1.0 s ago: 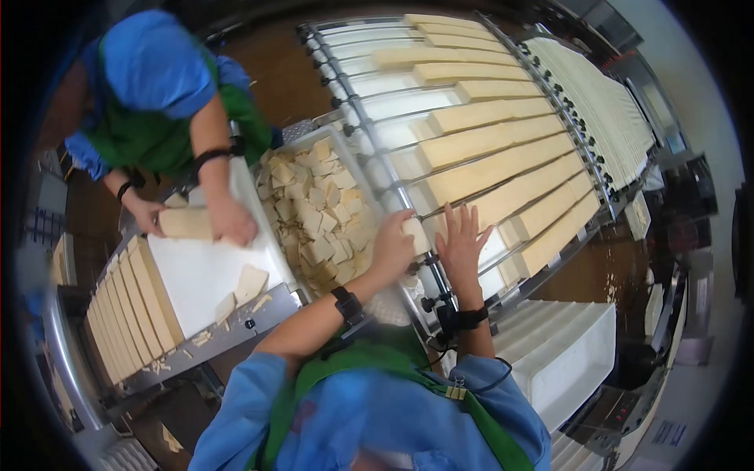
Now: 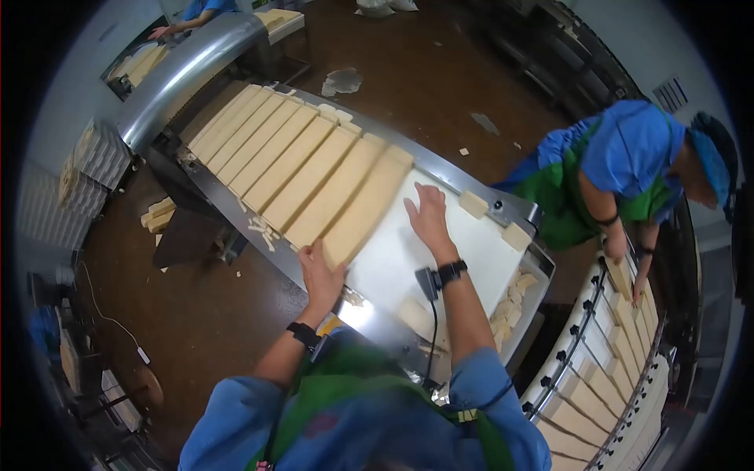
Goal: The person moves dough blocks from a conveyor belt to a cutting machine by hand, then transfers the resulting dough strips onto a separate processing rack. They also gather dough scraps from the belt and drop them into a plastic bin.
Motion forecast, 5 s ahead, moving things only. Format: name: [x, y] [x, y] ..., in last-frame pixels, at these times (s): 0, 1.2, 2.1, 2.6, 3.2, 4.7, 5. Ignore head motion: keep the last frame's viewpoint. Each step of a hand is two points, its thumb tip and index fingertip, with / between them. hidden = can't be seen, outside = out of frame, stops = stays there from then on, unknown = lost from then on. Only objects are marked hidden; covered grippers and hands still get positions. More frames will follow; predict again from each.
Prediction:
long dough block: [368, 206] [448, 274] [532, 463] [535, 463] outside [551, 463] [548, 467]
left hand: [342, 264]/[316, 240] [396, 288]/[398, 249] [508, 470]/[531, 454] [524, 466]/[541, 452] [526, 456]/[546, 451] [472, 407]/[482, 392] [469, 376]/[476, 364]
right hand: [407, 201]/[416, 183] [485, 263]/[497, 267] [556, 460]/[549, 461] [556, 455]/[556, 461] [523, 458]/[542, 455] [517, 450]/[530, 442] [516, 441]/[540, 433]

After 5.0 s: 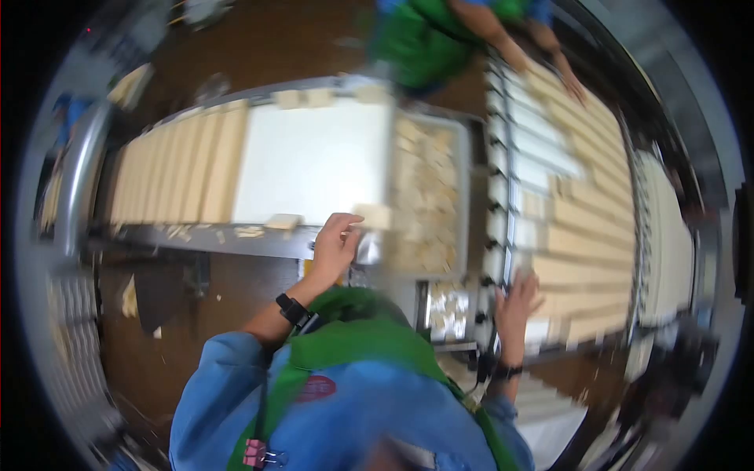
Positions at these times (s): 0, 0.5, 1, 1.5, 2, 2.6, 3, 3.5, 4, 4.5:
long dough block: [225, 162] [198, 155] [202, 156] [229, 154] [290, 157] [536, 330] [546, 356] [568, 354] [581, 350] [587, 353]
small dough scrap: hidden hidden hidden hidden hidden hidden hidden hidden [521, 344] [443, 256]
left hand: [360, 236]/[361, 220] [219, 211]/[191, 208] [226, 207]/[199, 200] [237, 203]/[213, 186] [270, 207]/[255, 177] [462, 321]/[491, 288] [504, 366]/[521, 337] [519, 353]/[529, 328] [505, 343]/[529, 329] [441, 268]/[446, 241]
right hand: [498, 291]/[521, 268] [246, 146]/[245, 124] [229, 117]/[232, 103] [274, 112]/[286, 100] [335, 138]/[352, 136] [572, 327]/[574, 329] [563, 327]/[560, 335] [572, 341]/[579, 341] [512, 351]/[530, 334] [507, 350]/[522, 329]

